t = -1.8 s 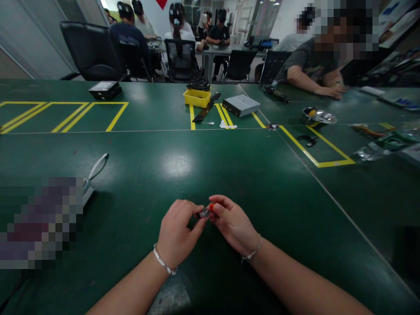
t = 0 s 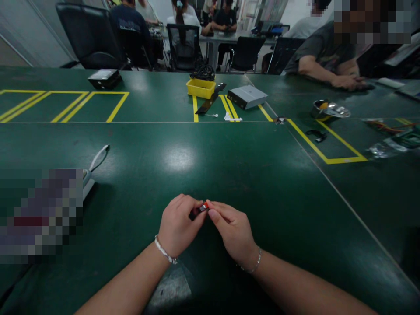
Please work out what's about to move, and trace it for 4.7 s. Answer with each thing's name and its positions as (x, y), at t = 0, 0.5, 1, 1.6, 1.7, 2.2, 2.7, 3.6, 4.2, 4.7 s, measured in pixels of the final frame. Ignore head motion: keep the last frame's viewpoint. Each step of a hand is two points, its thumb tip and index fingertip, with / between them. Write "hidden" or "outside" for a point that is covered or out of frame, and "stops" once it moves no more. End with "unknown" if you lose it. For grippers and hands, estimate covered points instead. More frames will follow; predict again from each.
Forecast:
small metal and black switch: (201, 209) (225, 194) (310, 177) (324, 180) (324, 180) (310, 174) (287, 166) (186, 193) (186, 195) (201, 194)
small red plastic cap: (207, 205) hidden hidden (328, 181) (328, 181) (328, 181) (328, 181) (269, 187) (212, 192) (219, 187)
left hand: (204, 208)/(201, 211) (209, 213)/(209, 196) (204, 210)/(207, 196) (208, 216)/(212, 189) (210, 220)/(214, 190) (210, 218)/(213, 189) (209, 211)/(210, 192) (190, 190)/(188, 183) (193, 192)/(187, 187) (198, 202)/(202, 191)
right hand: (211, 211)/(203, 203) (232, 187)/(229, 188) (317, 177)/(314, 178) (209, 217)/(200, 196) (218, 209)/(208, 192) (312, 178)/(306, 174) (283, 169)/(280, 164) (295, 174)/(296, 170) (212, 183)/(207, 184) (219, 187)/(213, 190)

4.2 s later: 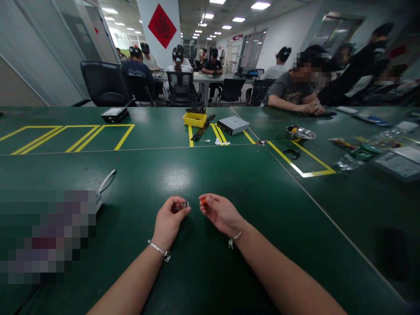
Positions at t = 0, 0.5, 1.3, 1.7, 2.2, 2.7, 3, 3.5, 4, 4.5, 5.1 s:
small metal and black switch: (184, 206) (196, 205) (195, 210) (194, 204) (196, 210) (196, 208) (196, 206) (195, 205) (193, 204) (195, 208) (197, 209)
left hand: (190, 207)/(185, 203) (195, 215)/(198, 205) (195, 221)/(191, 215) (190, 216)/(196, 206) (194, 221)/(195, 215) (194, 219)/(196, 213) (193, 216)/(198, 210) (191, 213)/(197, 216) (192, 214)/(194, 214) (194, 218)/(191, 215) (196, 217)/(197, 214)
right hand: (205, 197)/(201, 199) (211, 201)/(207, 204) (206, 217)/(207, 211) (211, 202)/(206, 214) (207, 215)/(205, 211) (205, 218)/(204, 210) (208, 208)/(203, 213) (206, 215)/(205, 209) (207, 209)/(204, 210) stops

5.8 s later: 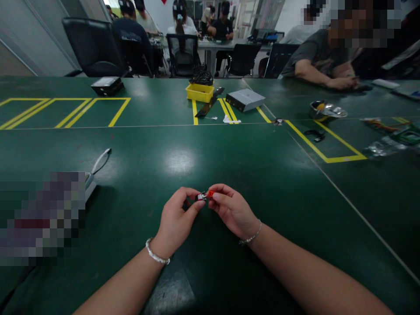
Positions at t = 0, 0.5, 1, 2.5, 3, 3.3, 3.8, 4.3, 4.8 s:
small metal and black switch: (201, 197) (199, 200) (200, 195) (201, 201) (200, 199) (199, 199) (216, 189) (314, 177) (318, 179)
small red plastic cap: (210, 194) (207, 195) (211, 194) (205, 196) (203, 196) (202, 195) (249, 190) (292, 186) (330, 182)
left hand: (201, 201)/(200, 198) (200, 203)/(199, 198) (200, 198)/(199, 202) (200, 204)/(199, 202) (200, 203)/(199, 202) (200, 202)/(197, 201) (207, 212)/(207, 203) (206, 220)/(213, 202) (208, 209)/(212, 195)
right hand: (214, 197)/(213, 191) (210, 198)/(210, 192) (215, 193)/(212, 192) (211, 197)/(205, 195) (209, 200)/(203, 194) (209, 201)/(202, 195) (219, 186)/(220, 186) (316, 176)/(316, 176) (274, 168)/(269, 162)

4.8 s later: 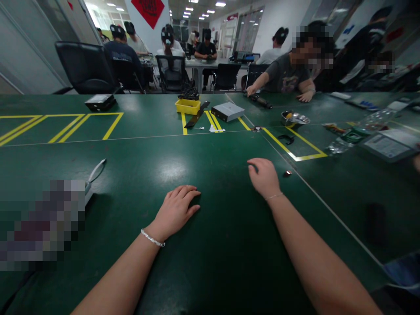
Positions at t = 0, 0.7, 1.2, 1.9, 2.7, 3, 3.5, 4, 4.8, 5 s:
small metal and black switch: (286, 174) (286, 174) (258, 179) (210, 187) (196, 200) (195, 199) (191, 195) stops
small red plastic cap: (289, 173) (289, 173) (289, 173) (289, 173) hidden hidden (202, 187) (204, 182) (196, 190) (192, 188)
left hand: (198, 206)/(201, 194) (200, 204)/(202, 192) (197, 209)/(201, 194) (197, 202)/(198, 196) (194, 201)/(194, 201) (193, 198)/(195, 199) (188, 193)/(191, 196) (190, 195)/(191, 192) (193, 197)/(191, 195) (191, 196)/(188, 194)
right hand: (251, 167)/(248, 162) (264, 168)/(259, 164) (284, 169)/(281, 167) (214, 188)/(213, 186) (281, 171)/(287, 171) (253, 169)/(252, 170) (205, 188)/(203, 187) (208, 182)/(205, 185) (198, 190)/(197, 192) (202, 187)/(193, 190)

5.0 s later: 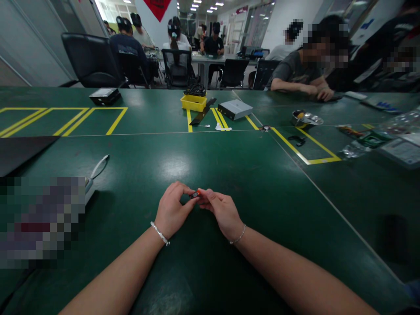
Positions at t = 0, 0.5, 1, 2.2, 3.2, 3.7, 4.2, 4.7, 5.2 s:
small metal and black switch: (195, 195) (202, 193) (289, 172) hidden (219, 181) (195, 192) (194, 191) (194, 191) (197, 195)
small red plastic cap: (199, 192) hidden hidden hidden (297, 174) (297, 174) (271, 179) (240, 185) (203, 192)
left hand: (196, 197)/(193, 196) (201, 202)/(199, 195) (195, 202)/(197, 192) (196, 202)/(199, 189) (198, 202)/(199, 190) (193, 196)/(195, 192) (192, 194)/(193, 190) (192, 194)/(192, 190) (195, 198)/(196, 195)
right hand: (208, 189)/(198, 191) (206, 191)/(207, 190) (293, 173)/(293, 173) (295, 173)/(296, 163) (222, 185)/(219, 180) (263, 166)/(268, 155) (289, 176)/(285, 177) (204, 186)/(207, 183) (203, 194)/(203, 186)

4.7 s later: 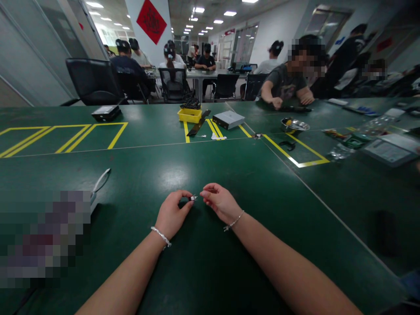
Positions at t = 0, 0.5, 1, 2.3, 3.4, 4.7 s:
small red plastic cap: (235, 190) (201, 198) (199, 197) (193, 196) hidden hidden
left hand: (191, 202)/(191, 198) (194, 206)/(195, 203) (193, 205)/(194, 201) (190, 203)/(190, 201) (195, 211)/(197, 200) (198, 211)/(198, 198)
right hand: (202, 194)/(205, 190) (201, 201)/(202, 193) (201, 202)/(200, 197) (197, 204)/(193, 194) unknown

